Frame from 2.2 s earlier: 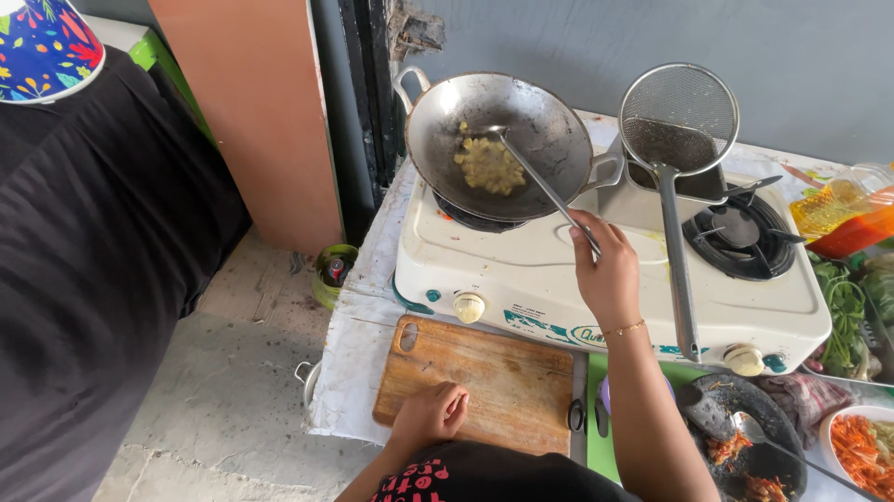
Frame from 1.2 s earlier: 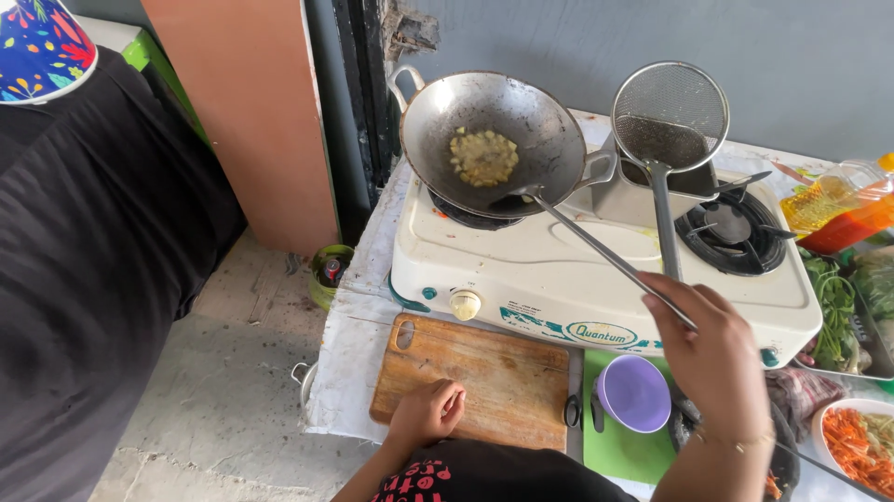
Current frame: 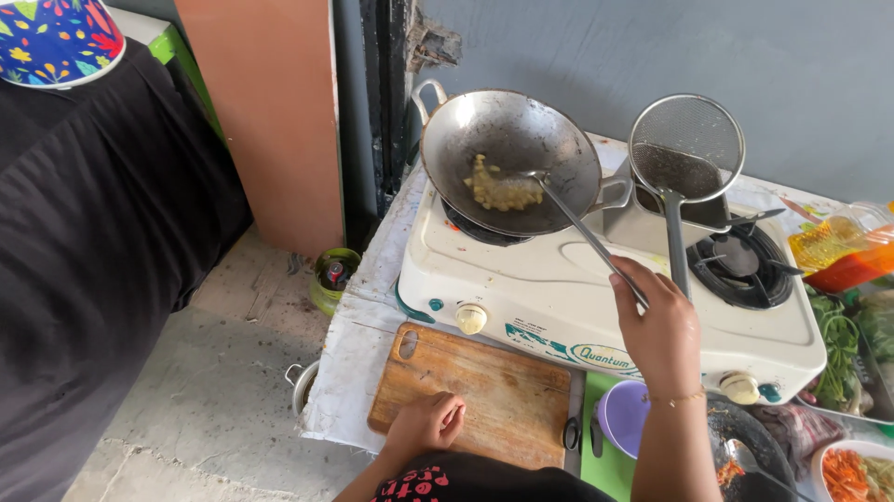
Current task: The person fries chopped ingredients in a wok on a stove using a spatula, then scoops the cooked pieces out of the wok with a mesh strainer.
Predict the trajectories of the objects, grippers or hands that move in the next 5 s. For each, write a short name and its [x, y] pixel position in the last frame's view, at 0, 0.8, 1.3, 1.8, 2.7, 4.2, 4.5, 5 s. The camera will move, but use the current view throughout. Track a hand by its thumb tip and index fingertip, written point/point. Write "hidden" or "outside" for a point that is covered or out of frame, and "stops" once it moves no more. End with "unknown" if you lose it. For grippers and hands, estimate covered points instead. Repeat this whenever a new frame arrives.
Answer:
long metal spatula: [570, 216] [588, 254] [541, 202] [547, 183] [576, 244] [553, 202] [550, 183] [552, 183]
chopped yellow food pieces: [501, 188] [504, 177] [489, 166] [496, 177] [507, 192] [489, 163] [500, 176] [496, 172]
right hand: [613, 278]/[617, 259] [644, 319]/[644, 295] [577, 254]/[579, 235] [585, 242]/[587, 227] [627, 306]/[628, 286] [593, 254]/[593, 236] [588, 238]/[588, 223] [588, 237]/[588, 223]

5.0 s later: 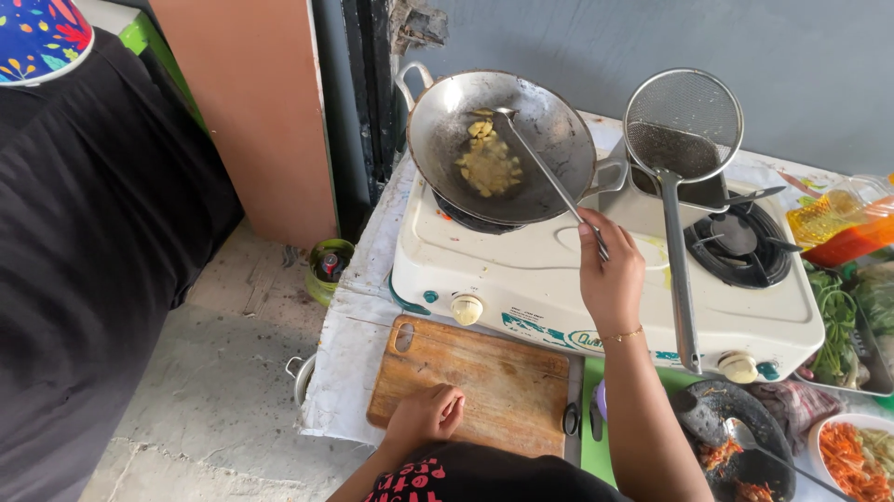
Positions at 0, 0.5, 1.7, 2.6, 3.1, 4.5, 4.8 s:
long metal spatula: [545, 170] [554, 213] [560, 185] [586, 242] [603, 257] [540, 190] [567, 230]
chopped yellow food pieces: [487, 160] [491, 181] [478, 158] [499, 188] [484, 163] [483, 166] [494, 189]
right hand: [584, 225]/[583, 210] [593, 267]/[595, 249] [605, 236]/[605, 221] [650, 303]/[647, 279] [675, 325]/[672, 298] [571, 242]/[575, 222] [619, 291]/[619, 266]

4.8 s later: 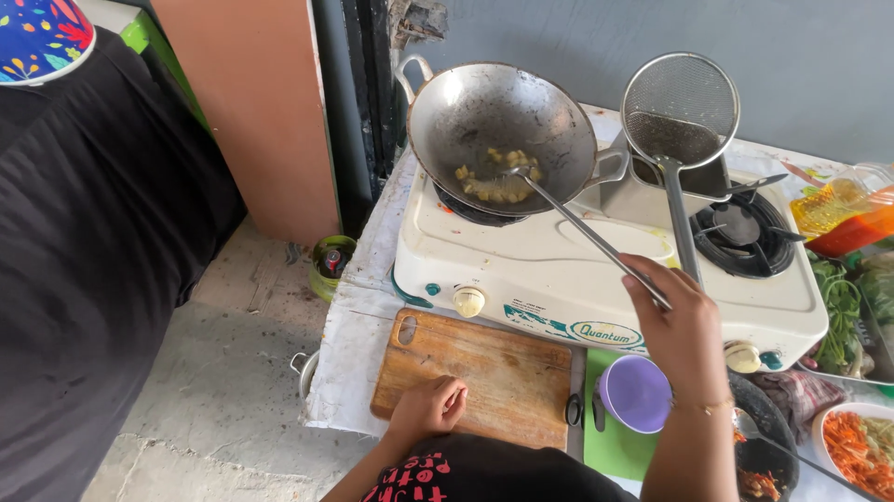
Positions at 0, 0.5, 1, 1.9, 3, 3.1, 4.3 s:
long metal spatula: [571, 219] [613, 258] [542, 192] [579, 232] [480, 216] [471, 209] [437, 192]
round mesh strainer with long handle: [670, 174] [670, 174] [670, 174] [670, 174] [693, 169] [709, 150] [659, 128]
chopped yellow food pieces: [499, 179] [491, 156] [487, 155] [512, 187] [493, 163] stops
left hand: [463, 394]/[462, 393] [460, 393]/[457, 394] [459, 392]/[456, 393] [463, 398]/[461, 399] [467, 257]/[485, 264] [456, 251]/[474, 262] [404, 250]/[415, 249]
right hand: [624, 280]/[624, 255] [670, 321]/[670, 293] [580, 240]/[582, 221] [629, 289]/[626, 264] [710, 296]/[693, 284] [709, 294]/[696, 282] [725, 260]/[738, 226]

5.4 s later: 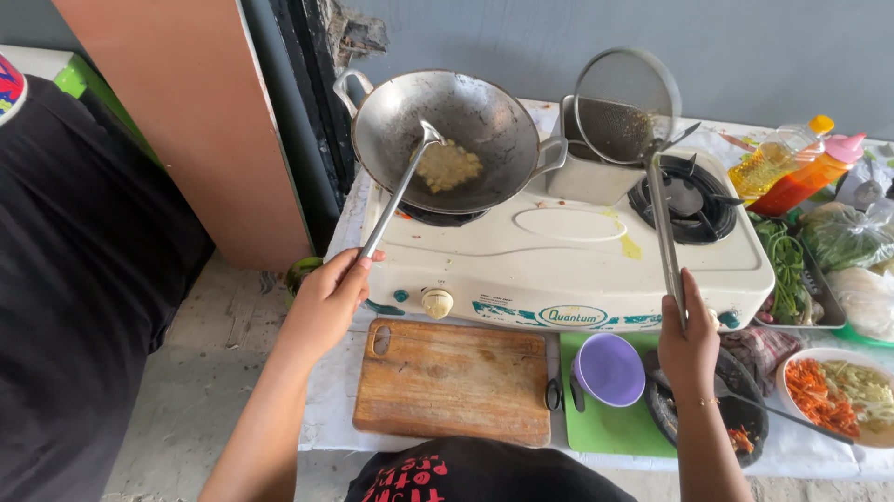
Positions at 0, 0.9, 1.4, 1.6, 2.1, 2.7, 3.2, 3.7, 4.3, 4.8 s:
long metal spatula: [395, 199] [401, 182] [386, 178] [384, 194] [390, 198] [367, 178] [391, 201] [358, 170] [382, 205] [362, 165]
round mesh strainer with long handle: [654, 167] [647, 165] [547, 122] [538, 125] [502, 175] [551, 118] [507, 183] [534, 134] [510, 167] [526, 154]
chopped yellow food pieces: [447, 165] [447, 165] [447, 165] [447, 165] [424, 180] [488, 114] [431, 185] [469, 126] [438, 174] [450, 144]
left hand: [366, 261]/[382, 261] [374, 255]/[396, 258] [365, 244]/[349, 259] [367, 247]/[349, 264] [362, 245]/[343, 264] [345, 229]/[325, 250] [357, 238]/[336, 255] [331, 218]/[309, 238] [348, 237]/[322, 257] [331, 213]/[306, 238]
right hand: [668, 298]/[686, 267] [668, 284]/[667, 261] [616, 228]/[617, 188] [609, 220]/[606, 182] [602, 224]/[588, 207] [623, 198]/[622, 162] [610, 223]/[593, 208] [627, 207]/[619, 184] [610, 219]/[598, 195] [628, 198]/[611, 189]

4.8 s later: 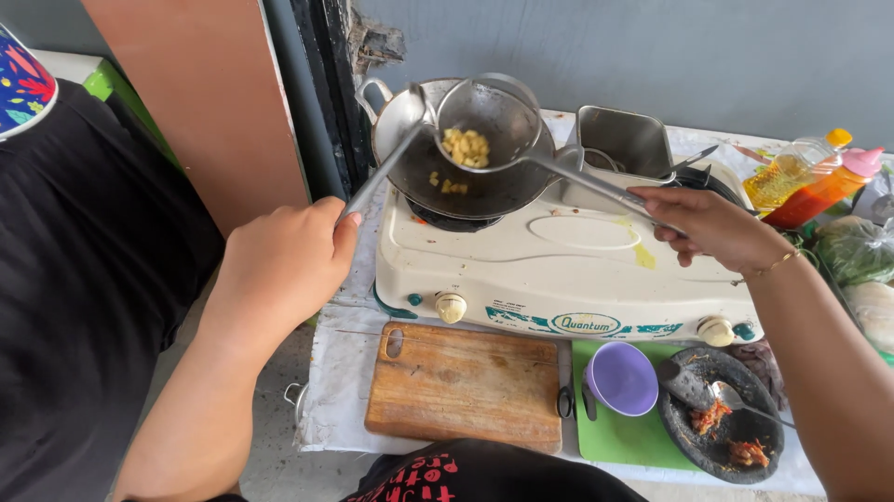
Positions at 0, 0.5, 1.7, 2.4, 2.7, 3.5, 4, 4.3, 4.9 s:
long metal spatula: [383, 170] [388, 194] [388, 190] [385, 165] [388, 140] [466, 60] [455, 89] [449, 97] [415, 105]
round mesh strainer with long handle: [542, 159] [537, 159] [550, 161] [522, 178] [518, 167] [560, 156] [568, 140] [533, 152] [527, 173]
chopped yellow food pieces: [465, 148] [471, 162] [482, 167] [448, 175] [445, 162] [495, 161] [498, 170] [453, 174] [442, 171]
left hand: [351, 217]/[326, 242] [360, 228]/[332, 252] [367, 215]/[336, 239] [365, 150]/[360, 148] [375, 83]/[376, 115] [459, 75]/[440, 75] [515, 34]/[501, 41] [509, 33]/[494, 47] unknown
right hand: [646, 205]/[628, 195] [631, 219]/[623, 188] [635, 209]/[626, 187] [649, 207]/[621, 195] [631, 178]/[618, 178] [646, 186]/[634, 182] [667, 110]/[645, 116] [640, 128]/[619, 134] [673, 189]/[653, 192]

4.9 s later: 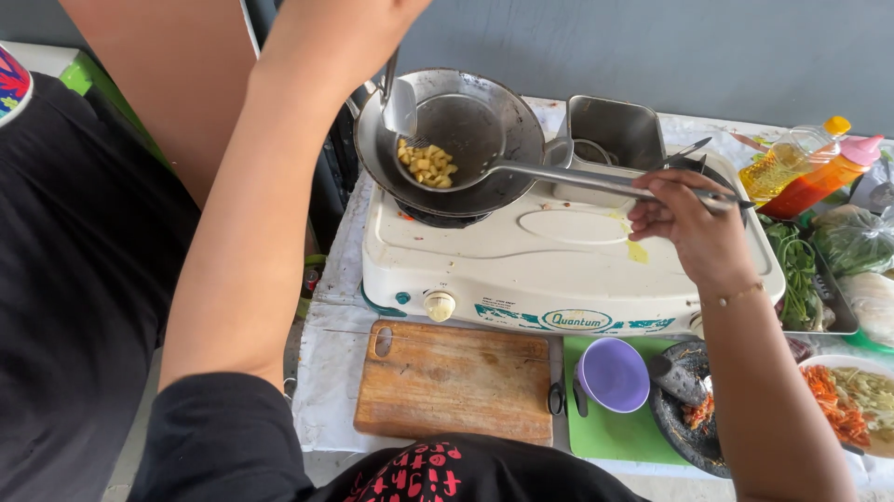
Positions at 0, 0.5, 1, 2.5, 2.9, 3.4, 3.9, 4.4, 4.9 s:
long metal spatula: [393, 97] [338, 110] [373, 187] [443, 202] [468, 225] [502, 208] [687, 139] [679, 168] [664, 167]
round mesh strainer with long handle: [515, 166] [530, 151] [512, 176] [652, 167] stops
chopped yellow food pieces: [427, 165] [446, 111] [441, 132] [613, 111] stops
right hand: [664, 182]/[644, 185] [673, 223]/[656, 221] [634, 262]/[616, 254] [621, 328]/[615, 306] [543, 315]/[514, 319] [513, 257]/[496, 267] [703, 178]/[681, 196] [704, 195]/[678, 211] [704, 213]/[685, 215]

